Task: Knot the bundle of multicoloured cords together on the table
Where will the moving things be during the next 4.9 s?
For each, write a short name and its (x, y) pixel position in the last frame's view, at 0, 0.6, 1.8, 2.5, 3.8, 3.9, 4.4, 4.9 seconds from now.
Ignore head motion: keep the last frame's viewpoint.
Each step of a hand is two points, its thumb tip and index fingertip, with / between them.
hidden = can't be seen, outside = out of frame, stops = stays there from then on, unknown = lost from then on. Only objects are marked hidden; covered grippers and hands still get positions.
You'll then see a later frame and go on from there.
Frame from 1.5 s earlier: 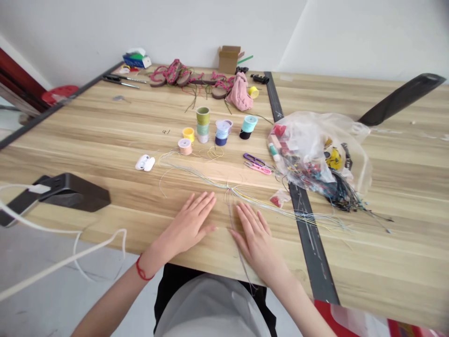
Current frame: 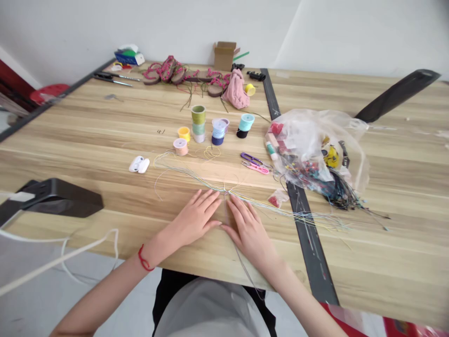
left hand: (221, 221)/(222, 200) (225, 220)/(229, 198) (232, 226)/(232, 198) (230, 227)/(232, 198) (229, 225)/(233, 198) (229, 226)/(232, 198) stops
right hand: (223, 224)/(225, 200) (223, 220)/(224, 200) (229, 220)/(228, 203) (257, 214)/(254, 211) (278, 207)/(280, 207) (277, 210)/(281, 207) (246, 212)/(244, 211) (248, 197)/(246, 200)

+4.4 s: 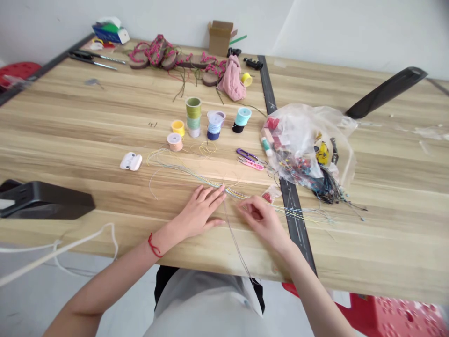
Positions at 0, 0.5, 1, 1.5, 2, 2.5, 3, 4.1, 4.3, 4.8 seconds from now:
left hand: (225, 222)/(228, 195) (225, 225)/(227, 196) (224, 219)/(227, 194) (205, 193)/(203, 196) (205, 194)/(203, 197) (204, 180)/(205, 177) (216, 177)/(217, 177) (220, 189)/(221, 192) stops
right hand: (241, 209)/(239, 208) (243, 193)/(241, 197) (235, 200)/(228, 196) (227, 201)/(225, 195) (219, 199)/(223, 186) (220, 201)/(224, 186) (220, 202)/(223, 186) (229, 190)/(227, 195) (225, 191)/(225, 195) (221, 193)/(226, 197)

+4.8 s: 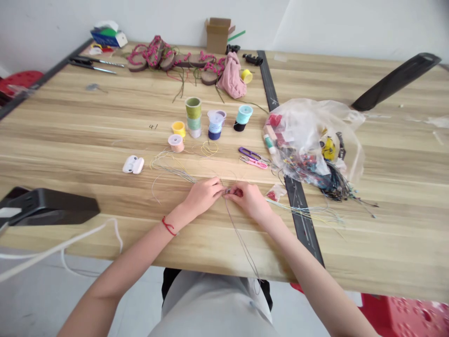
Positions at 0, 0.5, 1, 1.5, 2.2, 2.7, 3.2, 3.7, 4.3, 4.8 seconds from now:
left hand: (224, 189)/(224, 194) (225, 190)/(226, 191) (224, 190)/(226, 190) (220, 197)/(228, 194) (211, 201)/(228, 194) (216, 204)/(230, 195) (218, 206)/(232, 198) (217, 207)/(225, 200) (216, 206)/(227, 200) (218, 206)/(230, 202)
right hand: (225, 193)/(230, 197) (226, 196)/(230, 197) (225, 198)/(232, 197) (235, 207)/(230, 206) (238, 212)/(229, 205) (247, 213)/(226, 198) (242, 206)/(239, 202) (235, 207)/(227, 194) (239, 210)/(227, 193) (246, 203)/(240, 201)

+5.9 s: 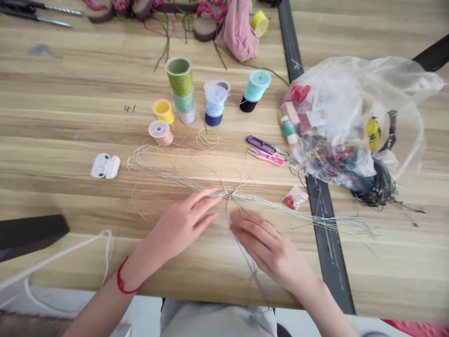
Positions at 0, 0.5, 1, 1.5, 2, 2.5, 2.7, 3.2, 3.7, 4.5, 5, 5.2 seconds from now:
bundle of multicoloured cords: (229, 195) (228, 199) (228, 199) (226, 198) (227, 199) (227, 197) (226, 198) (225, 197) (225, 196) (225, 204) (218, 211) (218, 209)
left hand: (213, 214)/(223, 201) (216, 236)/(211, 240) (262, 300)/(239, 266) (213, 236)/(218, 238) (248, 256)/(242, 250) (160, 213)/(166, 210) (179, 201)/(180, 202) (193, 198)/(191, 199) (201, 205)/(201, 205) (193, 217)/(197, 210) (186, 224)/(185, 227) (201, 248)/(199, 248)
right hand: (246, 242)/(233, 234) (252, 251)/(250, 256) (253, 246)/(252, 250) (254, 239)/(247, 239) (250, 231)/(248, 232) (253, 230)/(252, 231) (246, 232)/(245, 232) (234, 233)/(233, 231) (218, 240)/(199, 229) (221, 285)/(212, 278) (203, 313)/(184, 303) (229, 262)/(223, 253)

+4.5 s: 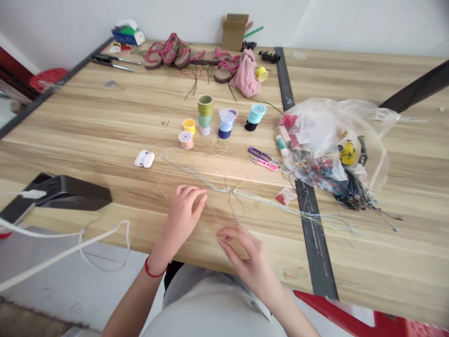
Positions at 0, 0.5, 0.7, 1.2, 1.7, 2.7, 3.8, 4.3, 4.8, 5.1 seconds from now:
bundle of multicoloured cords: (229, 192) (223, 198) (224, 198) (224, 198) (224, 199) (225, 198) (224, 200) (227, 202) stops
left hand: (206, 196)/(208, 193) (198, 204)/(197, 207) (207, 226)/(206, 225) (207, 230)/(210, 236) (219, 223)/(221, 226) (212, 237)/(209, 237) (219, 229)/(224, 202) (214, 227)/(216, 202) (205, 222)/(205, 202) (230, 230)/(229, 214)
right hand: (222, 242)/(216, 235) (208, 261)/(194, 252) (230, 233)/(225, 228) (234, 224)/(230, 226) (233, 217)/(228, 214) (302, 222)/(301, 224) (257, 226)/(253, 215) (245, 232)/(244, 212) (252, 234)/(246, 220) (239, 228)/(233, 225)

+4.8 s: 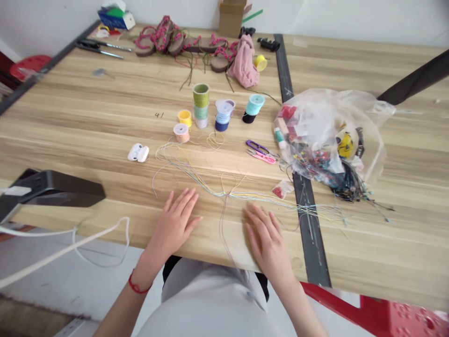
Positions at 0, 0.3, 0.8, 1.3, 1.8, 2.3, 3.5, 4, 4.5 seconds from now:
left hand: (201, 216)/(202, 197) (227, 223)/(226, 208) (224, 223)/(225, 203) (224, 223)/(229, 205) (221, 223)/(220, 203) (223, 225)/(218, 203) (218, 200)/(221, 194) (220, 201)/(227, 201) (221, 198)/(227, 198)
right hand: (249, 227)/(243, 213) (236, 222)/(230, 218) (239, 220)/(233, 210) (238, 220)/(231, 210) (242, 220)/(235, 210) (244, 219)/(236, 211) (240, 207)/(242, 204) (235, 205)/(232, 205) (231, 204)/(229, 206)

